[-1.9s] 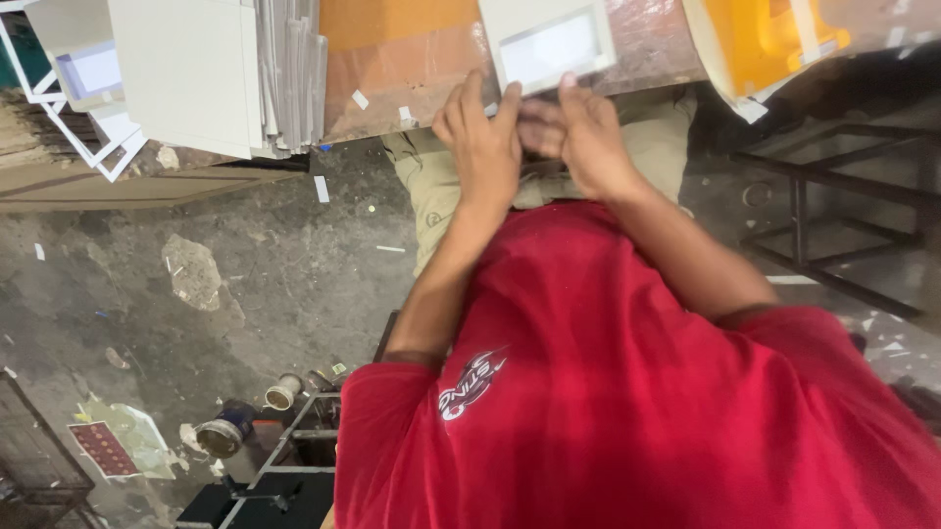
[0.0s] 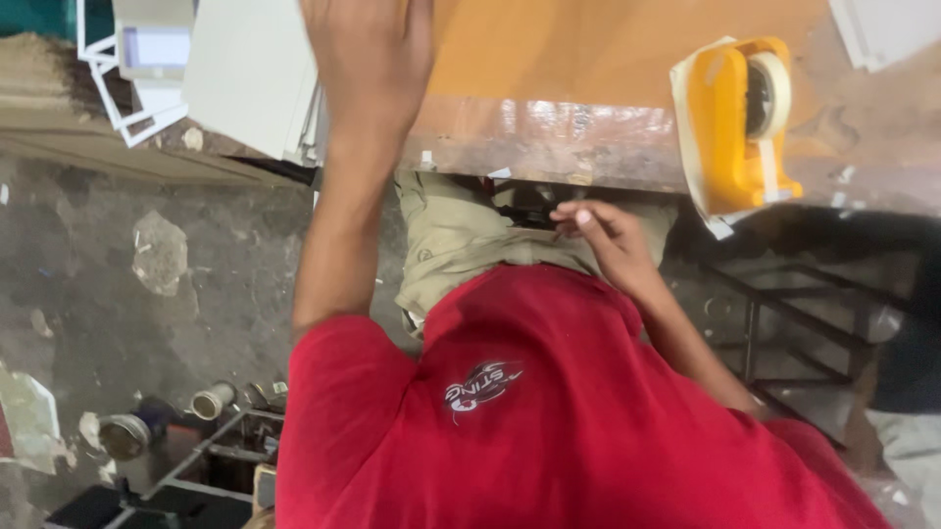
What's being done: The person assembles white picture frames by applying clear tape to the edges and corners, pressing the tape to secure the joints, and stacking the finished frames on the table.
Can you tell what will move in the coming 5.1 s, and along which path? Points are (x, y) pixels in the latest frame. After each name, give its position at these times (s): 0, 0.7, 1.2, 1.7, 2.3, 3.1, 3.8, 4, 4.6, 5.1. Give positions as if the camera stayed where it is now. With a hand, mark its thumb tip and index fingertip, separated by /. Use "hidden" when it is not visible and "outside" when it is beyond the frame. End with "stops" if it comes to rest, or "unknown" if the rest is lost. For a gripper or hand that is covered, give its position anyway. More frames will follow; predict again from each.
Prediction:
white cardboard frame blank with window: (250, 66) (281, 71) (305, 72) (307, 71) (407, 88) (530, 109) (506, 94) (512, 106) stops
left hand: (425, 9)/outside (316, 108)/(228, 31) (334, 117)/(257, 38) (329, 118)/(261, 43) (90, 109)/(95, 102) (502, 153)/(476, 118) (529, 177)/(532, 164) stops
right hand: (582, 218)/(564, 211) (533, 241)/(524, 226) (542, 230)/(534, 217) (539, 235)/(532, 222) (545, 231)/(538, 221) (579, 138)/(576, 104) (624, 153)/(629, 134) (790, 181)/(796, 176) (774, 216)/(774, 215) (764, 224)/(796, 225)

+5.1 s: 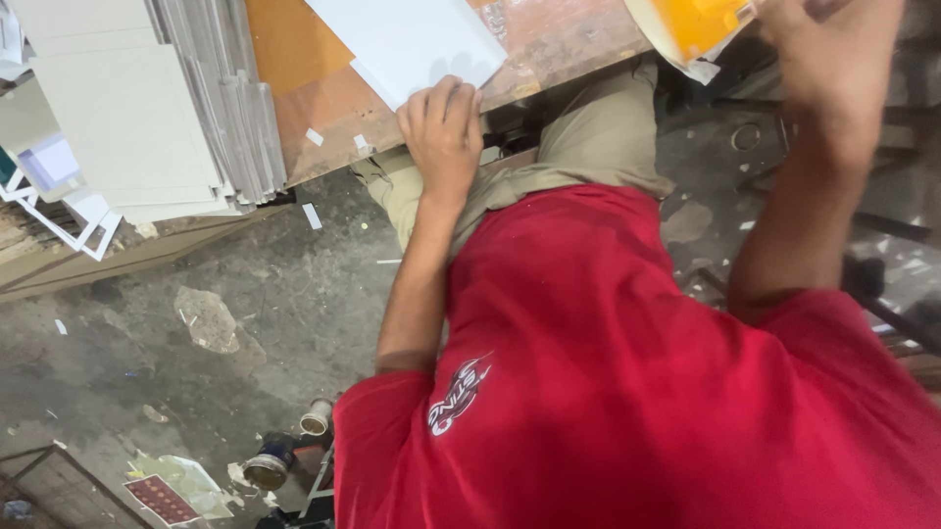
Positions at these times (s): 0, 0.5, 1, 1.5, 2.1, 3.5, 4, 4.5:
white cardboard frame blank with window: (404, 29) (397, 17) (400, 19) (401, 23) (412, 80) (380, 11) (389, 13) (393, 13)
short piece of tape: hidden (748, 8) (742, 20) (662, 46) (578, 74) (528, 24) stops
left hand: (477, 97)/(469, 89) (476, 93)/(467, 89) (474, 94)/(466, 89) (474, 95)/(467, 88) (489, 61)/(491, 16) (495, 46)/(490, 28) (500, 48)/(495, 30) (501, 47)/(497, 32)
right hand: outside (763, 17)/outside (747, 33)/(799, 23) (784, 34)/(789, 17) (579, 90)/(598, 57) (541, 14)/(544, 16) (545, 16)/(552, 17) (548, 22)/(557, 24)

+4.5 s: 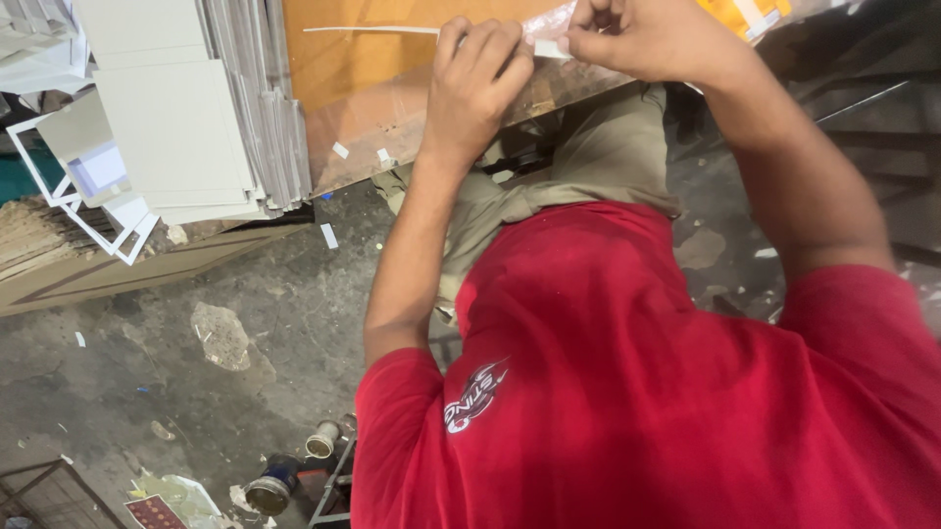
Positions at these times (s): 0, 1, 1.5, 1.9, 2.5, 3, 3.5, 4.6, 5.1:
white cardboard frame blank with window: (429, 31) (466, 89) (482, 135) (483, 136) (488, 142) (503, 139) stops
short piece of tape: hidden hidden hidden hidden hidden hidden hidden (755, 97) (618, 91)
left hand: (526, 62)/(523, 48) (452, 2)/outside (491, 34)/(487, 20) (490, 38)/(497, 28) (501, 38)/(503, 26) (480, 35)/(487, 20) (480, 35)/(485, 21) (481, 35)/(491, 19) (527, 54)/(530, 45)
right hand: (569, 43)/(577, 46) (556, 19)/outside (519, 41)/(519, 28) (513, 42)/(514, 29) (528, 45)/(536, 40) (797, 18)/(803, 9) unknown

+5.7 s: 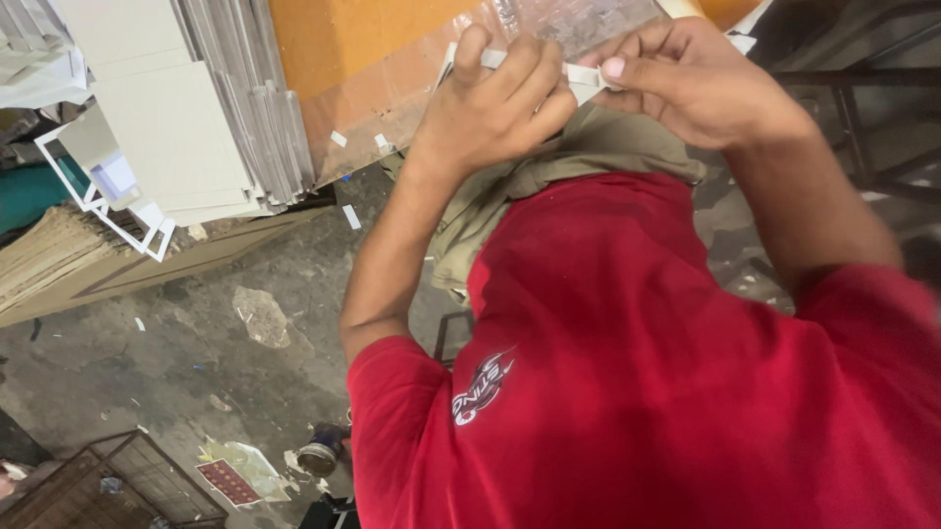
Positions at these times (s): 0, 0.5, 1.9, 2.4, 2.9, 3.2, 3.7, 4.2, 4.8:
white cardboard frame blank with window: (507, 73) (504, 79) (514, 88) (502, 67) (510, 7) outside outside (509, 4) (508, 6)
left hand: (541, 90)/(536, 92) (539, 89)/(534, 103) outside outside (388, 12)/(383, 6) stops

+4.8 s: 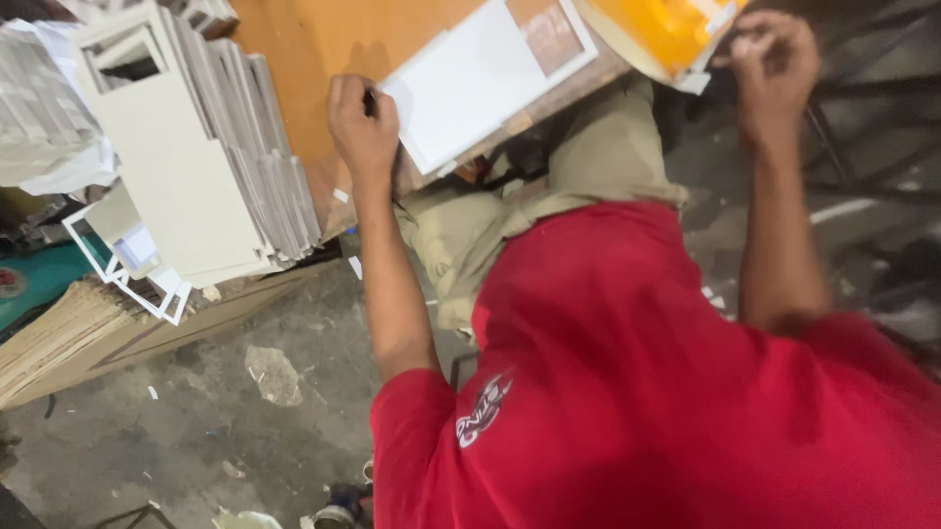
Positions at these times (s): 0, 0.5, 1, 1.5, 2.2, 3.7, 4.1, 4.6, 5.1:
white cardboard frame blank with window: (479, 81) (480, 67) (476, 63) (462, 51) (462, 111) (420, 186) (424, 185) (452, 138) (477, 114)
yellow tape dispenser: (662, 26) outside outside outside stops
short piece of tape: (756, 46) hidden hidden hidden outside (455, 151) (457, 150) hidden hidden
left hand: (374, 91)/(369, 88) (373, 97)/(373, 93) (375, 100)/(371, 98) (402, 60)/(392, 49) (416, 111)/(404, 100) (414, 177)/(415, 162) (419, 175)/(421, 163) (419, 147)/(414, 129) (421, 97)/(419, 86)
right hand: (727, 43)/(761, 28) (649, 59)/outside (646, 25)/outside (515, 96)/(604, 15) (481, 79)/outside (473, 140)/(473, 140) (473, 144)/(477, 142) (516, 24)/(516, 29) (506, 113)/(485, 59)

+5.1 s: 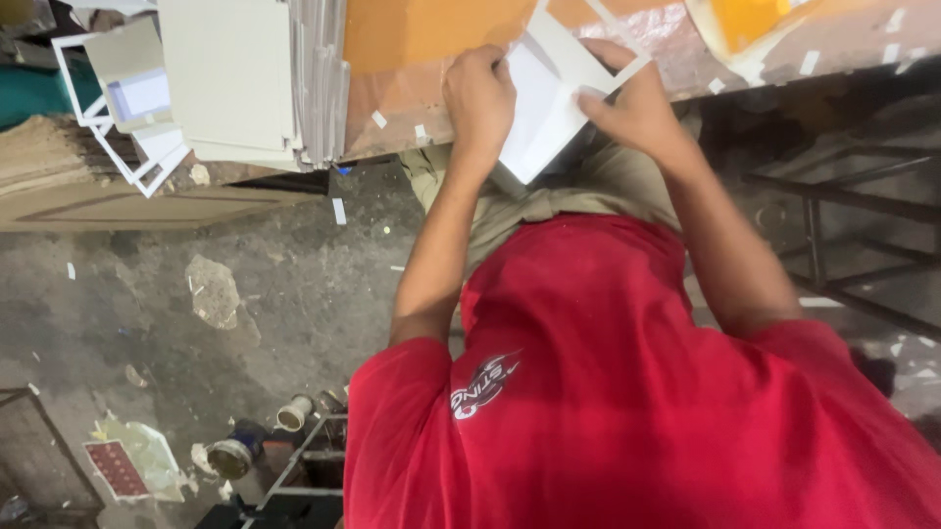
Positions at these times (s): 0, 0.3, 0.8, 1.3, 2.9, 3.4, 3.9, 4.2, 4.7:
white cardboard frame blank with window: (547, 97) (539, 107) (531, 112) (529, 115) (531, 128) stops
left hand: (499, 61)/(501, 51) (510, 60)/(512, 49) (510, 64)/(515, 42) (511, 67)/(521, 39) (504, 77)/(515, 61) (505, 78)/(515, 64) (509, 82)/(516, 70) (505, 78)/(511, 68) (502, 78)/(511, 67)
right hand: (579, 103)/(579, 46) (570, 97)/(569, 61) (572, 101)/(567, 59) (572, 105)/(577, 77) unknown

